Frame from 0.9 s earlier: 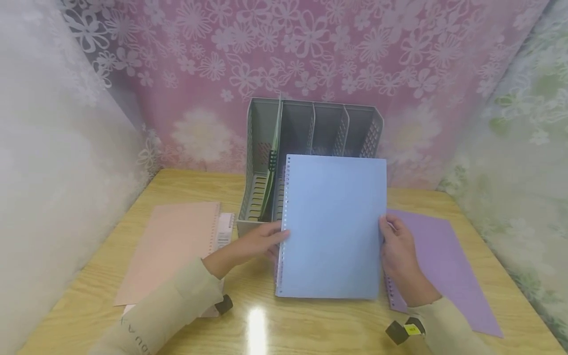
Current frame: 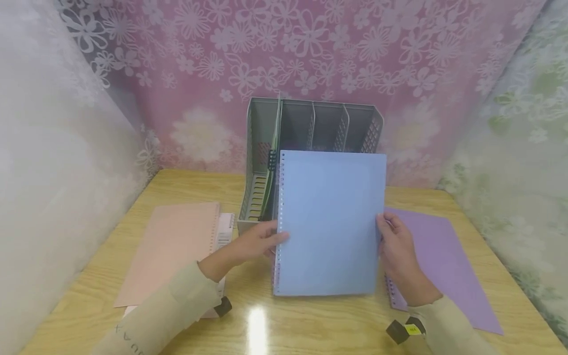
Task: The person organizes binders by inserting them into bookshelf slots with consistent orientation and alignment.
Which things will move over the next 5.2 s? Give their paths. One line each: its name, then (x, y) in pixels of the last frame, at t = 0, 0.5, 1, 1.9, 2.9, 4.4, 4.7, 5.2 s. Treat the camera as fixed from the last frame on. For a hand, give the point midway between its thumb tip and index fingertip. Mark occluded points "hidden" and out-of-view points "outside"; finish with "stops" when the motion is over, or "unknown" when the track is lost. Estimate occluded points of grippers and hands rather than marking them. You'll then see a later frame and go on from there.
light blue binder: (330, 223) (324, 222) (318, 218) (267, 195) (128, 99) (198, 119) (207, 120) (236, 127)
left hand: (298, 230) (288, 234) (279, 230) (229, 217) (134, 168) (213, 174) (223, 173) (242, 174)
right hand: (381, 215) (386, 208) (361, 207) (366, 211) (366, 211) unknown

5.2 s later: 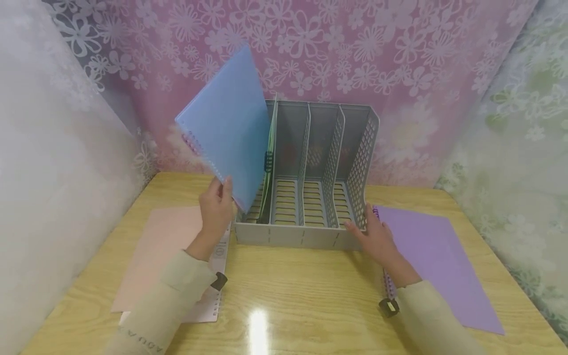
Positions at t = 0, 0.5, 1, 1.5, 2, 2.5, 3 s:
light blue binder: (231, 128) (251, 136) (257, 148) (265, 156) stops
left hand: (238, 176) (253, 185) (258, 190) (267, 186) stops

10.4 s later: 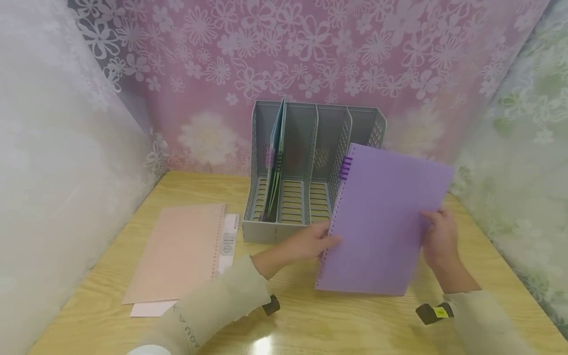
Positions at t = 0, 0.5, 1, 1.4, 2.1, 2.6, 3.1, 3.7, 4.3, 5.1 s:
purple binder: (383, 219) (359, 214) (322, 215) (310, 215) (284, 206) (250, 194) (218, 179) (181, 154) (186, 133) (236, 124)
left hand: (350, 231) (322, 231) (285, 229) (273, 231) (250, 221) (216, 207) (191, 196) (165, 189) (187, 176) (228, 165)
right hand: (428, 206) (405, 205) (375, 208) (362, 210) (372, 191) (363, 204) (356, 209) stops

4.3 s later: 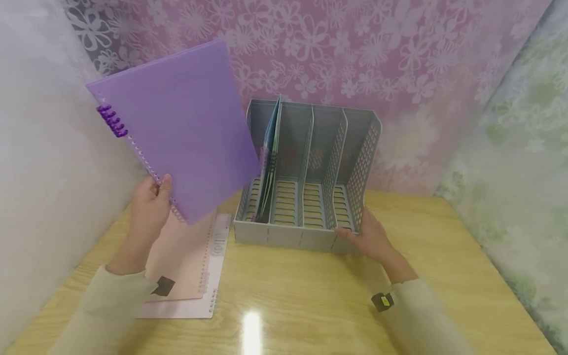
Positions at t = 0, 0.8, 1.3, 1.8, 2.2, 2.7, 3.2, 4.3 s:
purple binder: (178, 130) (230, 123) (250, 129) (259, 132) (259, 141) (258, 148) (259, 151) (257, 154)
left hand: (178, 175) (221, 164) (242, 167) (258, 174) (261, 173) (260, 178) (261, 180) (258, 187)

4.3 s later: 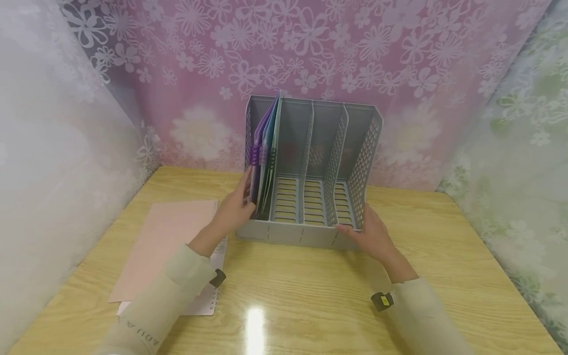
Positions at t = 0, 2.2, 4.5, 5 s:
peach loose-leaf cover: (167, 248) (167, 248) (180, 248) (179, 249)
left hand: (258, 184) (169, 214) (150, 235) (150, 231)

